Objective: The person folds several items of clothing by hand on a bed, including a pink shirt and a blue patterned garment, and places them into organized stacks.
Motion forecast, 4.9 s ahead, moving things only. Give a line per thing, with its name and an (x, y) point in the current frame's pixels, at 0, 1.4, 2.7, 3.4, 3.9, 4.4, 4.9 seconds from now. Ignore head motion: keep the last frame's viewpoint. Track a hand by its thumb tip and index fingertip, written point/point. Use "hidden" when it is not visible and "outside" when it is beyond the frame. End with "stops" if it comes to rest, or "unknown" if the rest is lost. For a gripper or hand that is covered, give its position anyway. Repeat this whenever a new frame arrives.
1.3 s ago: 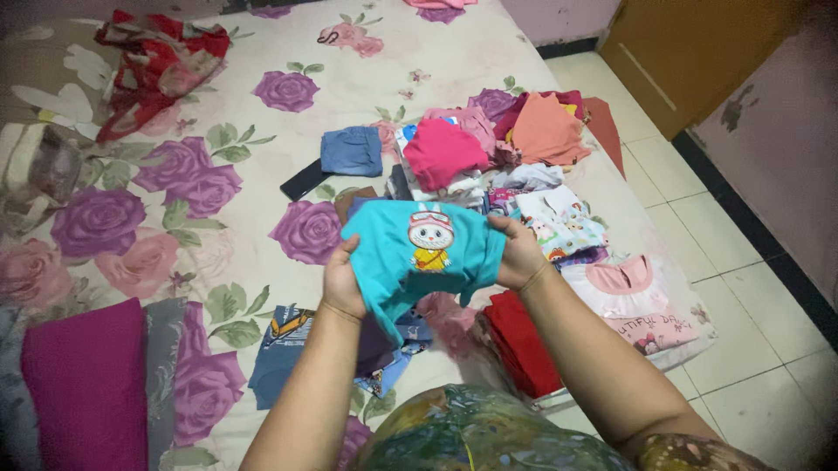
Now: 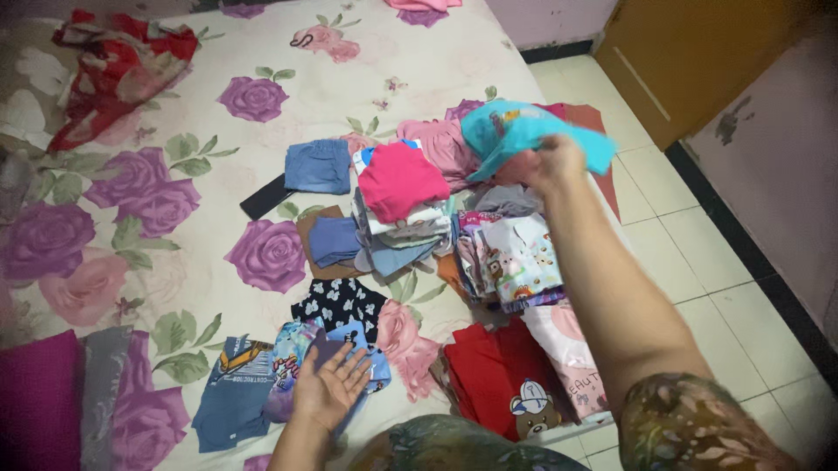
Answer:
turquoise bunny-print garment: (530, 133) (516, 167) stops
gray-blue construction-print shirt: (236, 390) (243, 378) (485, 339) (618, 339) (627, 343) (589, 350) (589, 350)
purple shirt with blue-haired girl print: (299, 366) (299, 366) (299, 366) (299, 366) (299, 366) (299, 366) (316, 369)
left hand: (314, 348)/(353, 345) (251, 394)/(257, 393) (384, 322)/(381, 324) (381, 340)/(385, 346) (335, 366)/(339, 371) (320, 394)/(310, 404) (303, 399)/(297, 401)
right hand: (547, 134)/(541, 135) (372, 343)/(366, 351) (515, 341)/(515, 320) (650, 381)/(647, 365) (681, 389)/(683, 384) (539, 383)/(542, 375) (376, 401)/(375, 393)

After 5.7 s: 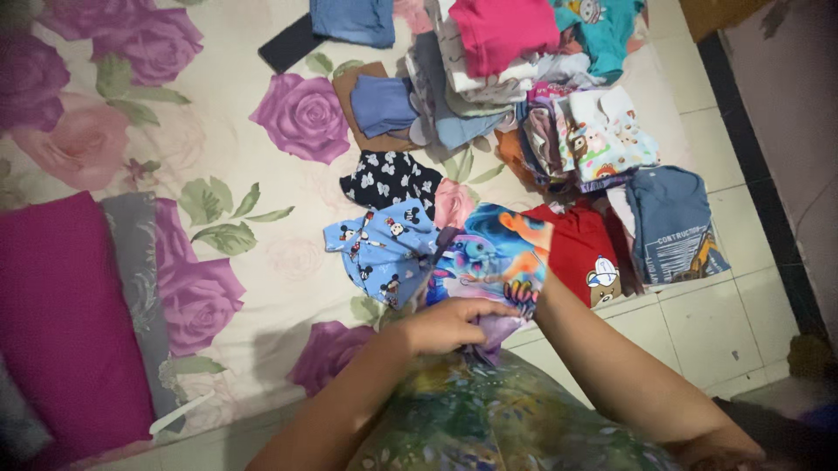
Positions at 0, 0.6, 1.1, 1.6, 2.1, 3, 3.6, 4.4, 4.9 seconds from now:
purple shirt with blue-haired girl print: (487, 268) (528, 292) (510, 188) (626, 159) (566, 219) (562, 181) (643, 202) (524, 133) (558, 120)
left hand: (476, 342)/(511, 317) (439, 286)/(434, 210) (450, 108)/(458, 86) unknown
right hand: (483, 239)/(465, 236) (560, 257)/(537, 228) (556, 238)/(552, 221) (483, 257)/(459, 234) (553, 149)/(538, 87) (647, 43)/(653, 21) (671, 41)/(661, 31) (618, 15)/outside (670, 1)/outside

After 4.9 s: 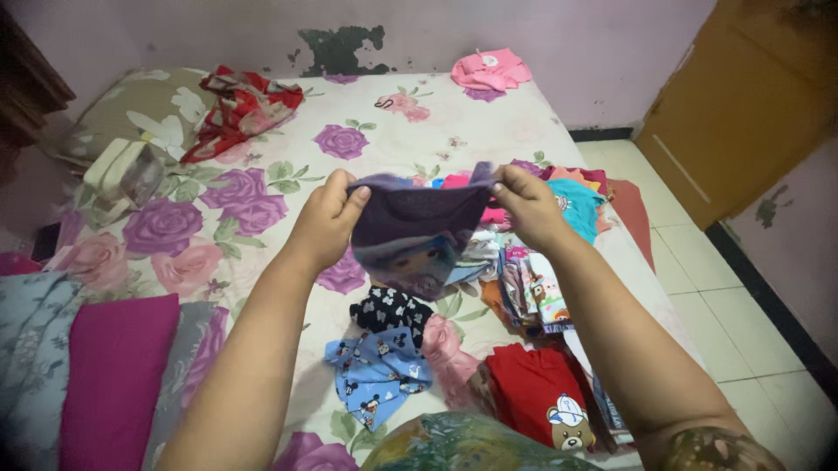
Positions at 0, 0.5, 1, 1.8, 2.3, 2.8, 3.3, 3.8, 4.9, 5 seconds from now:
purple shirt with blue-haired girl print: (412, 235) (440, 294) (427, 277) (407, 266) (342, 350) (383, 313) (441, 342) (586, 406) (669, 382) (669, 382)
left hand: (364, 193)/(352, 193) (408, 216)/(420, 183) (394, 214)/(405, 190) (313, 250)/(333, 270) (325, 290)/(386, 284) (330, 294)/(390, 288) (398, 312)/(452, 321) (510, 327)/(564, 345) (514, 378)/(501, 371) (463, 382)/(449, 372)
right hand: (492, 186)/(486, 186) (504, 207)/(476, 187) (466, 226)/(443, 207) (429, 209)/(425, 198) (385, 412)/(363, 396) (407, 254)/(392, 244) (497, 335)/(488, 338) (624, 440)/(621, 415) (629, 363)/(642, 347) (576, 372)/(580, 357)

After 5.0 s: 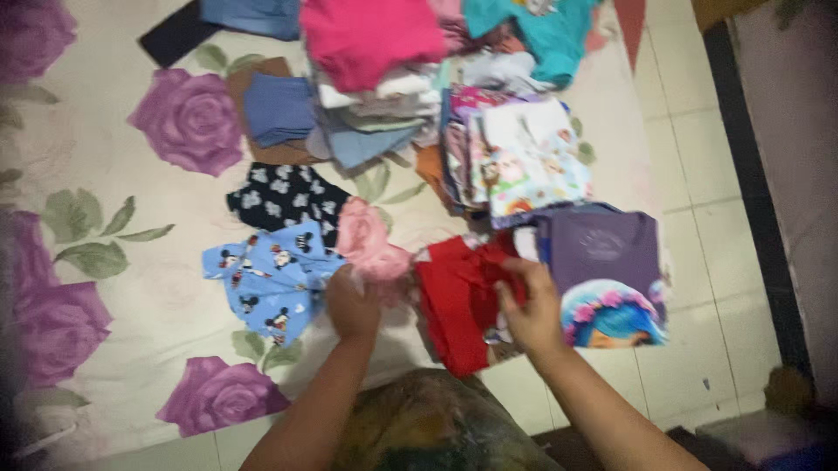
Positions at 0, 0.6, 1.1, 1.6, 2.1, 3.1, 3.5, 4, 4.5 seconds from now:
black garment with white pattern: (288, 199) (289, 198) (241, 211) (27, 68) hidden hidden hidden hidden hidden
light blue Mickey Mouse shirt: (272, 279) (276, 287) (247, 329) (227, 379) (69, 317) outside outside outside outside
left hand: (372, 276)/(354, 266) (298, 339)/(300, 325) (277, 385)/(273, 363) (231, 381)/(241, 353) outside/(31, 237) unknown
right hand: (501, 284)/(510, 268) (349, 221)/(352, 226) (302, 211)/(307, 210) outside (149, 197)/(173, 158) (2, 391)/outside outside outside (156, 328)/(158, 280)

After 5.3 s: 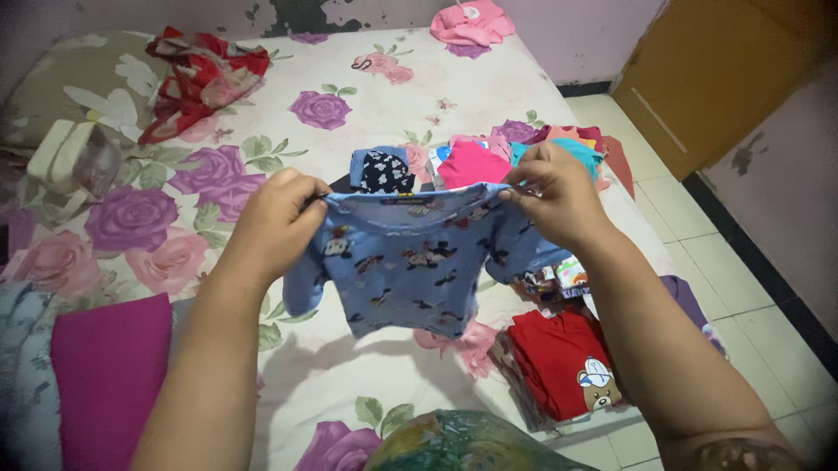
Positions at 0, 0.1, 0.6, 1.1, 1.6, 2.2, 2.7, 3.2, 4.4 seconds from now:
light blue Mickey Mouse shirt: (412, 262) (416, 263) (440, 222) (404, 305) (383, 330) (363, 300) (374, 346) (388, 362) (387, 348)
left hand: (323, 208)/(323, 200) (327, 204)/(324, 196) (368, 164)/(368, 156) (306, 254)/(308, 246) (363, 431)/(366, 415) (284, 343)/(280, 338) outside (313, 438)/(313, 436) (333, 382)/(315, 371)
right hand: (504, 198)/(509, 184) (508, 197)/(513, 189) (547, 168)/(558, 166) (388, 390)/(382, 378) (454, 390)/(447, 373) (454, 284)/(453, 277) (490, 355)/(473, 340) (484, 356)/(487, 353) (357, 382)/(362, 369)

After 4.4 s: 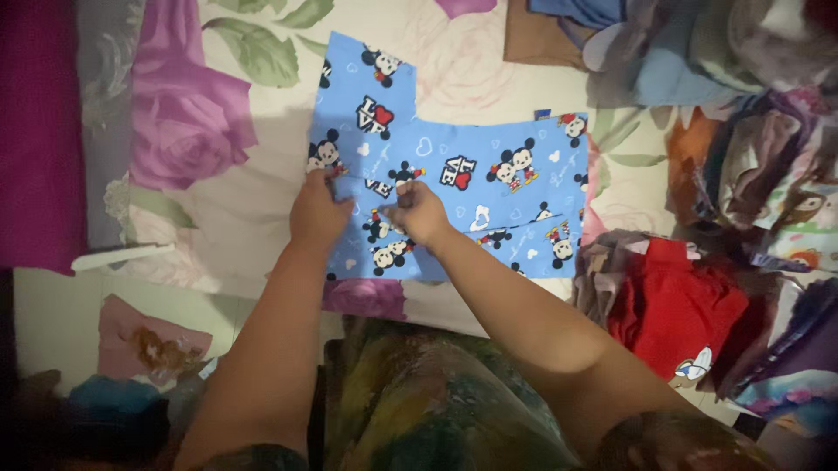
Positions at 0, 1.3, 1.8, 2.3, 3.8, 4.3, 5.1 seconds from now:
light blue Mickey Mouse shirt: (445, 190) (436, 175) (428, 188) (436, 229) (384, 228) (378, 232) (427, 276)
left hand: (354, 202)/(333, 173) (330, 115)/(296, 95) (299, 109)/(294, 97) (305, 241)/(298, 233) (330, 236)/(362, 237) (330, 246)/(330, 242) (390, 236)/(440, 243)
right hand: (386, 212)/(398, 196) (534, 145)/(542, 99) (560, 150)/(555, 134) (561, 229)/(561, 215) (396, 272)/(409, 235) (429, 220)/(456, 205) (405, 428)/(377, 391)

